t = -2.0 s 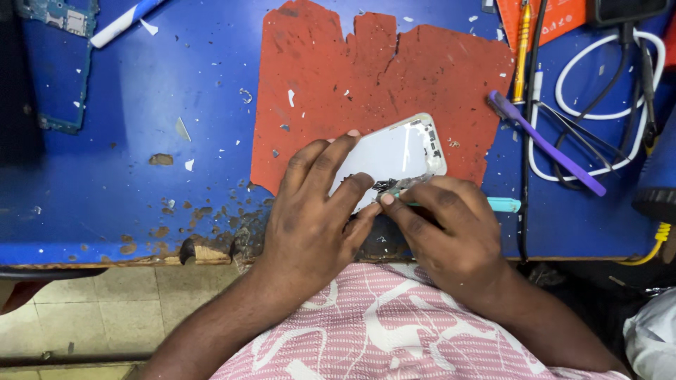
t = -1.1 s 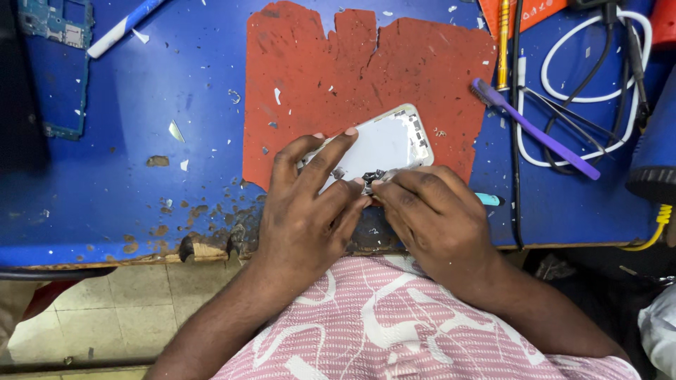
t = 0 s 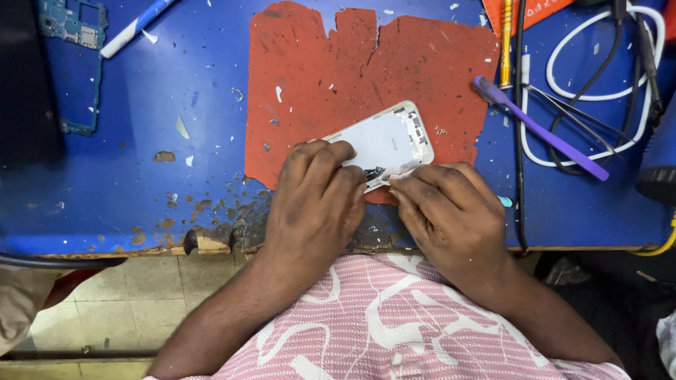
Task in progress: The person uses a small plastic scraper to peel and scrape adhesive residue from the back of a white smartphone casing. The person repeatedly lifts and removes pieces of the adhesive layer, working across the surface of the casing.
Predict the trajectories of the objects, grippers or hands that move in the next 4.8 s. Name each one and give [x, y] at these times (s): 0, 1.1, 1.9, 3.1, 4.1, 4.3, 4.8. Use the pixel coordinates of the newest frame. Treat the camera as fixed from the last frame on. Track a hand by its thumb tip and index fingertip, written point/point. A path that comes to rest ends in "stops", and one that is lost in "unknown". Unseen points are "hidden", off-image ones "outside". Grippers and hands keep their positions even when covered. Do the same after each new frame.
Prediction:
teal plastic scraper with blade: [445, 192] [443, 189] [441, 199] [437, 202] [429, 221] [436, 222] [458, 207]
left hand: [360, 191]/[358, 172] [363, 201]/[357, 181] [364, 215]/[352, 171] [369, 204]/[356, 199] [382, 239]/[378, 219] [365, 233]/[358, 225] [342, 215]/[328, 146]
right hand: [395, 194]/[400, 177] [394, 192]/[398, 176] [397, 199]/[399, 180] [390, 204]/[391, 187] [399, 234]/[400, 222] [416, 226]/[415, 212] [423, 195]/[415, 172]

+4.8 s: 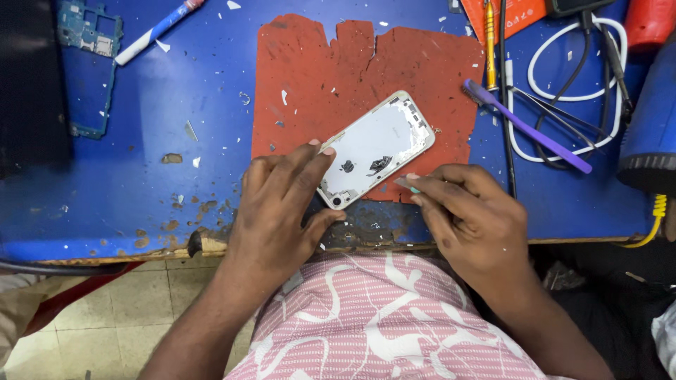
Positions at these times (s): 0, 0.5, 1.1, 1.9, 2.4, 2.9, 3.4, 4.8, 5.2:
teal plastic scraper with blade: [454, 206] [454, 197] [451, 200] [449, 200] [447, 201] [444, 200] stops
left hand: [342, 220]/[328, 151] [362, 234]/[342, 168] [364, 237]/[340, 174] [363, 232]/[363, 182] [362, 228]/[364, 178] stops
right hand: [420, 197]/[412, 174] [408, 192]/[408, 171] [406, 201]/[406, 176] [401, 199]/[403, 172] [400, 199]/[399, 175] [399, 198]/[400, 172] [397, 201]/[398, 171] [394, 195]/[396, 171] [391, 203]/[392, 172]

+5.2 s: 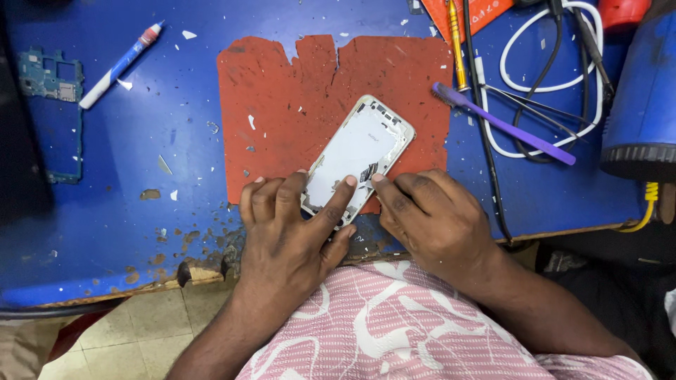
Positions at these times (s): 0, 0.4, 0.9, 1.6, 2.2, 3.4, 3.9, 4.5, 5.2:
teal plastic scraper with blade: [428, 198] [426, 199] [426, 198] [433, 190] [426, 196] [424, 201] [436, 210] [449, 200] [458, 196]
left hand: [352, 232]/[350, 185] [350, 231]/[349, 185] [351, 231]/[350, 184] [354, 232]/[352, 185] [353, 231]/[352, 186] [354, 230]/[351, 181] [359, 235]/[348, 185] [373, 233]/[365, 231] [372, 237]/[392, 200]
right hand: [379, 207]/[377, 178] [377, 205]/[378, 178] [381, 209]/[376, 178] [390, 191]/[385, 169] [382, 208]/[375, 182] [375, 203]/[373, 181] [391, 204]/[392, 193] [409, 191]/[416, 182] [427, 188]/[428, 177]

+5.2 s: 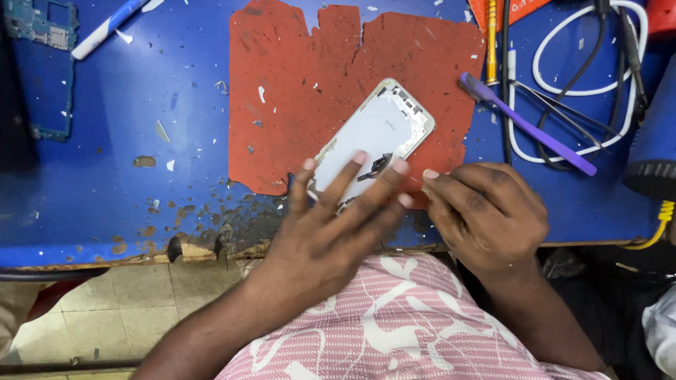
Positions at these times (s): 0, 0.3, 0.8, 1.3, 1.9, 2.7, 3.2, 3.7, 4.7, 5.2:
white smartphone casing: [370, 148] [370, 149] [351, 143] [363, 149] [371, 149] [373, 152] [373, 153] [371, 151] [361, 147] [363, 149]
teal plastic scraper with blade: [471, 197] [490, 201] [477, 200] [477, 200] [477, 200] [477, 200] [477, 200] [475, 199] [432, 227] [435, 193]
purple toothbrush: [527, 127] [527, 127] [526, 125] [420, 174] [427, 184] [431, 174] [549, 147] [509, 149] stops
left hand: [371, 229]/[397, 194] [366, 224]/[341, 163] [325, 202]/[348, 158] [316, 202]/[297, 126] [324, 201]/[303, 123] [327, 203]/[307, 124] [330, 207]/[308, 127] [327, 204]/[303, 123] [348, 227]/[347, 223] [345, 198]/[333, 114]
right hand: [434, 185]/[438, 174] [442, 173]/[450, 163] [509, 148]/[516, 132] [429, 187]/[418, 168] [433, 201]/[423, 182] [448, 187]/[451, 180] [561, 171]/[554, 153] [460, 214]/[461, 196] [415, 237]/[400, 214] [416, 197]/[402, 175]

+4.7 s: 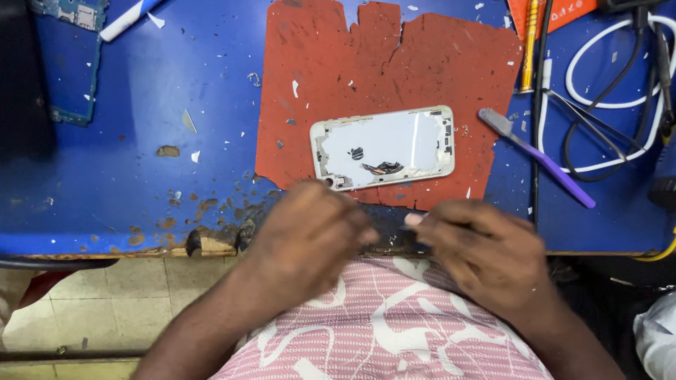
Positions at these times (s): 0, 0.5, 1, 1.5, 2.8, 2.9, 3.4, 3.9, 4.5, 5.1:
teal plastic scraper with blade: [459, 232] [467, 198] [444, 189] [445, 187] [452, 184] [452, 187] [451, 191] [451, 192] [469, 187] [470, 186]
left hand: [364, 227]/[364, 223] [362, 198]/[359, 113] [373, 203]/[365, 131] [373, 204]/[368, 138] [373, 204]/[370, 162] [372, 204]/[369, 160] [369, 195]/[369, 155] [362, 190]/[369, 164] [370, 175]/[366, 154] [377, 181]/[373, 159]
right hand: [429, 240]/[417, 217] [432, 200]/[423, 178] [407, 197]/[399, 173] [404, 194]/[396, 172] [412, 187]/[406, 158] [412, 188]/[404, 164] [400, 198]/[393, 169] [401, 189]/[397, 168] [420, 178]/[420, 159] [421, 181]/[420, 162]

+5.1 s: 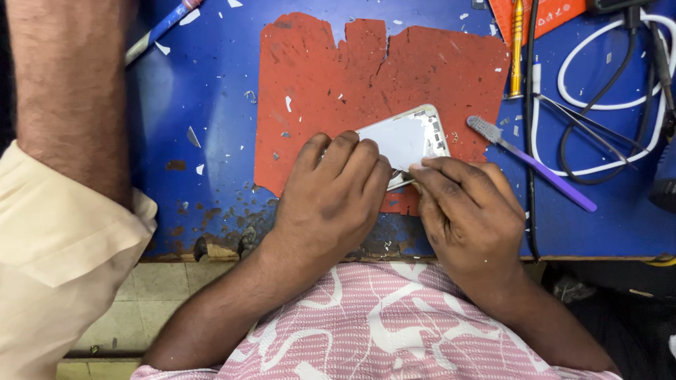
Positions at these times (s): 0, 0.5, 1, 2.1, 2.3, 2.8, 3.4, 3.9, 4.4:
teal plastic scraper with blade: [459, 192] [459, 191] [454, 198] [452, 195] [459, 194] [453, 195] [452, 193] [460, 188] [489, 184]
left hand: [377, 187]/[372, 165] [338, 162]/[346, 147] [274, 132]/[271, 108] [374, 211]/[375, 164] [375, 211]/[373, 164] [373, 210]/[372, 162] [373, 205]/[371, 163] [370, 182]/[373, 165] [285, 117]/[283, 84]
right hand: [420, 186]/[418, 168] [418, 187]/[415, 169] [415, 201]/[403, 177] [410, 196]/[400, 171] [417, 193]/[408, 166] [410, 198]/[399, 171] [407, 196]/[398, 166] [426, 188]/[411, 160] [442, 176]/[442, 156]

